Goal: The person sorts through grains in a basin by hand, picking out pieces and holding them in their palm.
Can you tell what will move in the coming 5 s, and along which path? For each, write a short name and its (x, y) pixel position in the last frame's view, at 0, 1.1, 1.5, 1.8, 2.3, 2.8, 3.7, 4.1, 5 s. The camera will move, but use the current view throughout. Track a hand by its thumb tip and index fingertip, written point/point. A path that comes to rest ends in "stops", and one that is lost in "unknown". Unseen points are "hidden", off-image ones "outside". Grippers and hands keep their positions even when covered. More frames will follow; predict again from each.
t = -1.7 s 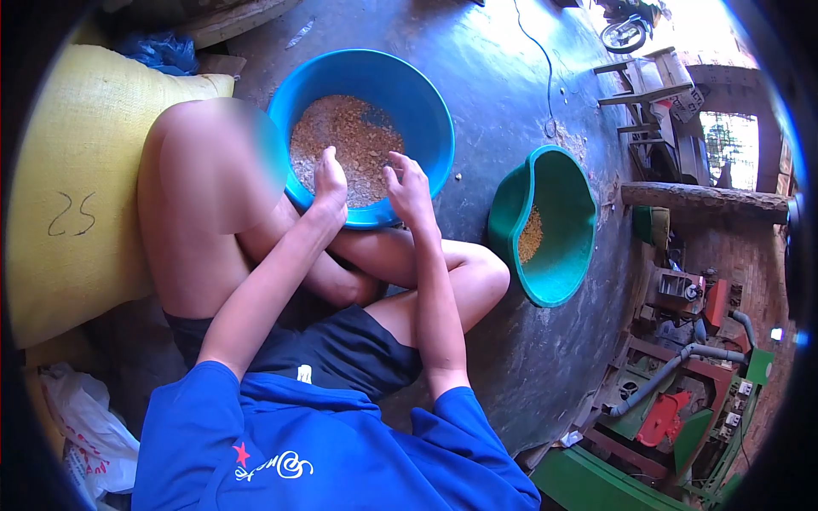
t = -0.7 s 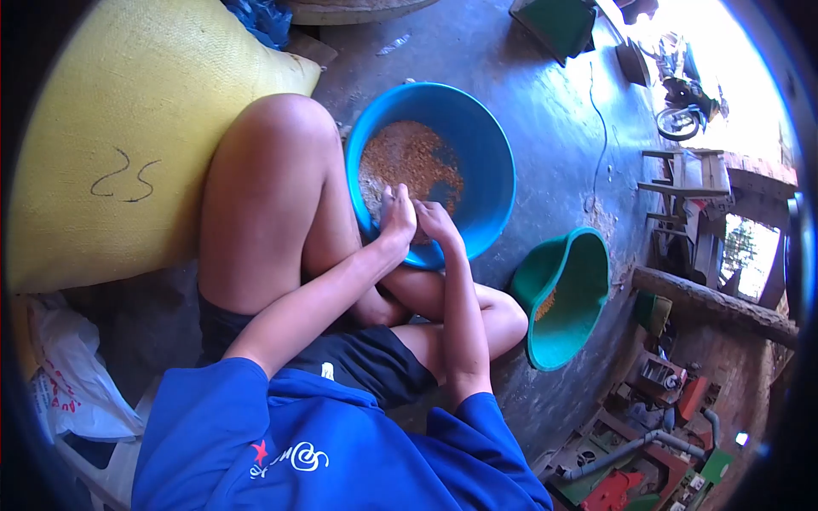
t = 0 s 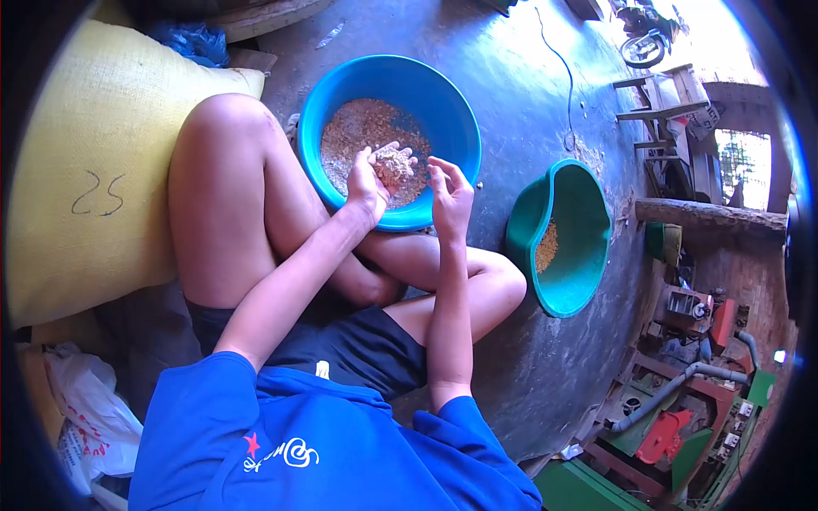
handful of grain and chaff: (392, 167) (389, 168) (394, 173) (395, 175) (399, 181) (384, 187) (380, 179) (387, 174) (388, 175)
left hand: (366, 147)/(396, 143) (380, 145)/(400, 144) (393, 148)/(400, 145) (400, 149)/(404, 151) (405, 151)/(414, 162) (394, 151)/(405, 158) (384, 158)/(390, 155) (378, 151)/(403, 152) (379, 149)/(404, 150)
right hand: (433, 168)/(429, 159) (411, 171)/(415, 157) (414, 170)/(417, 157) (416, 167)/(418, 156) (415, 170)/(420, 162) (416, 173)/(420, 174) (429, 180)/(434, 179) (430, 176)/(429, 174) (432, 167)/(431, 164)

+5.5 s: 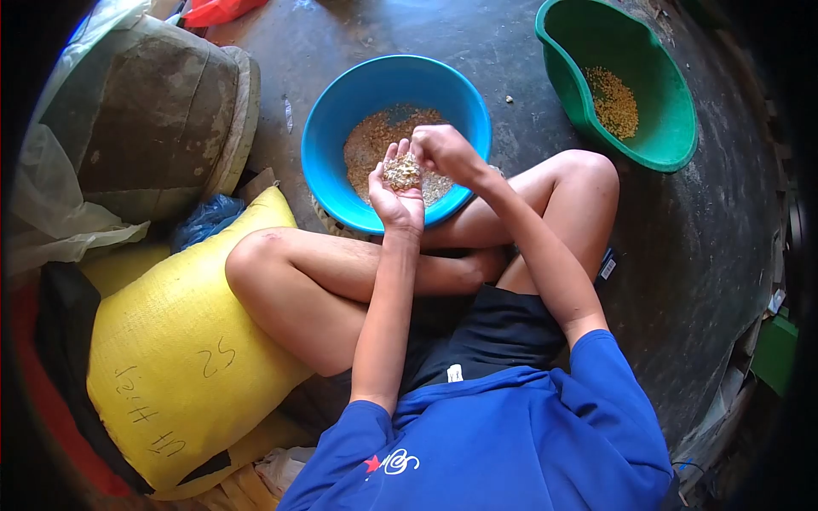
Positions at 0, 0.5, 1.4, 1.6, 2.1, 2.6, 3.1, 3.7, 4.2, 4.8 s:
handful of grain and chaff: (401, 172) (387, 179) (393, 177) (391, 177) (392, 186) hidden hidden hidden hidden hidden
left hand: (375, 164)/(390, 144) (363, 172)/(377, 150) (365, 169)/(382, 149) (367, 169)/(383, 150) (370, 173)/(384, 159) (360, 181)/(361, 177) (362, 187)/(372, 184) (370, 181)/(387, 159) (361, 173)/(386, 147) (358, 173)/(385, 146)
right hand: (417, 141)/(421, 155) (401, 176)/(403, 169) (437, 136)/(432, 143) (451, 126)/(438, 126) (474, 94)/(449, 89) (439, 115)/(439, 118) (392, 142)/(396, 142) (395, 159)/(380, 164) (410, 160)/(406, 155) (401, 154)/(403, 148)

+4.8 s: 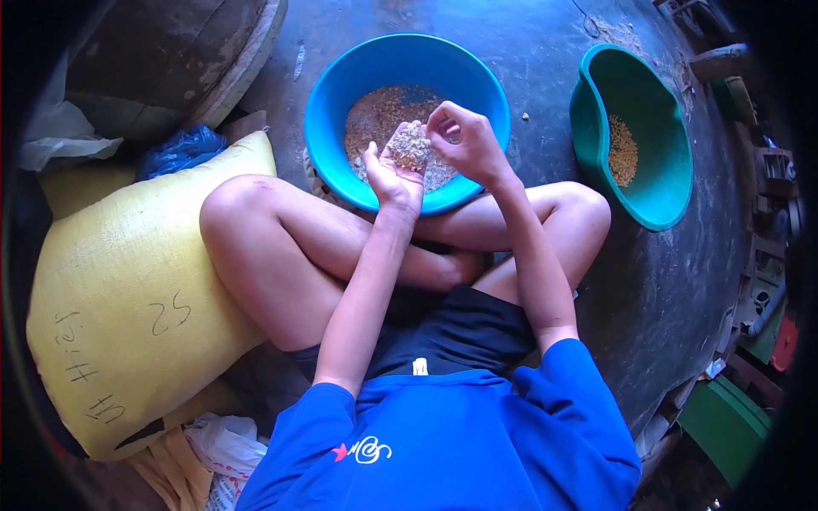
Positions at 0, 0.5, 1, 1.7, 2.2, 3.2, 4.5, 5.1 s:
left hand: (368, 142)/(403, 123) (366, 144)/(403, 124) (366, 144)/(403, 124) (368, 142)/(404, 124) (400, 138)/(401, 114) (387, 138)/(404, 110) (353, 134)/(408, 109) (355, 135)/(407, 109)
right hand: (426, 137)/(430, 132) (420, 159)/(416, 151) (417, 161)/(421, 156) (418, 166)/(419, 159) (454, 118)/(447, 111) (420, 155)/(416, 152) (413, 150)/(410, 148) (413, 159)/(412, 155)

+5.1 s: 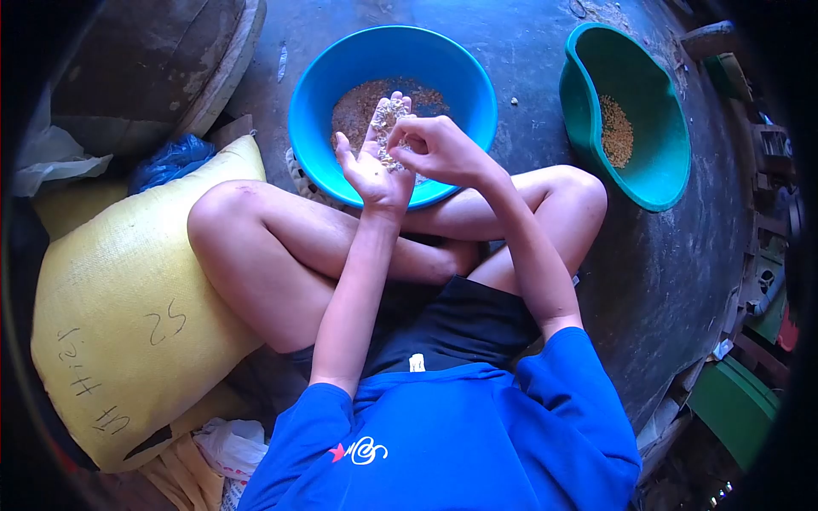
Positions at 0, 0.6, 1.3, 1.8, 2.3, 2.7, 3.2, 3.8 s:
left hand: (334, 132)/(386, 102) (350, 123)/(389, 102) (366, 126)/(392, 99) stops
right hand: (395, 152)/(393, 148) (422, 110)/(425, 123) (416, 134)/(411, 125) (420, 130)/(412, 122) (417, 126)/(407, 119) (406, 120)/(408, 113) (406, 122)/(407, 115) (441, 81)/(439, 102)

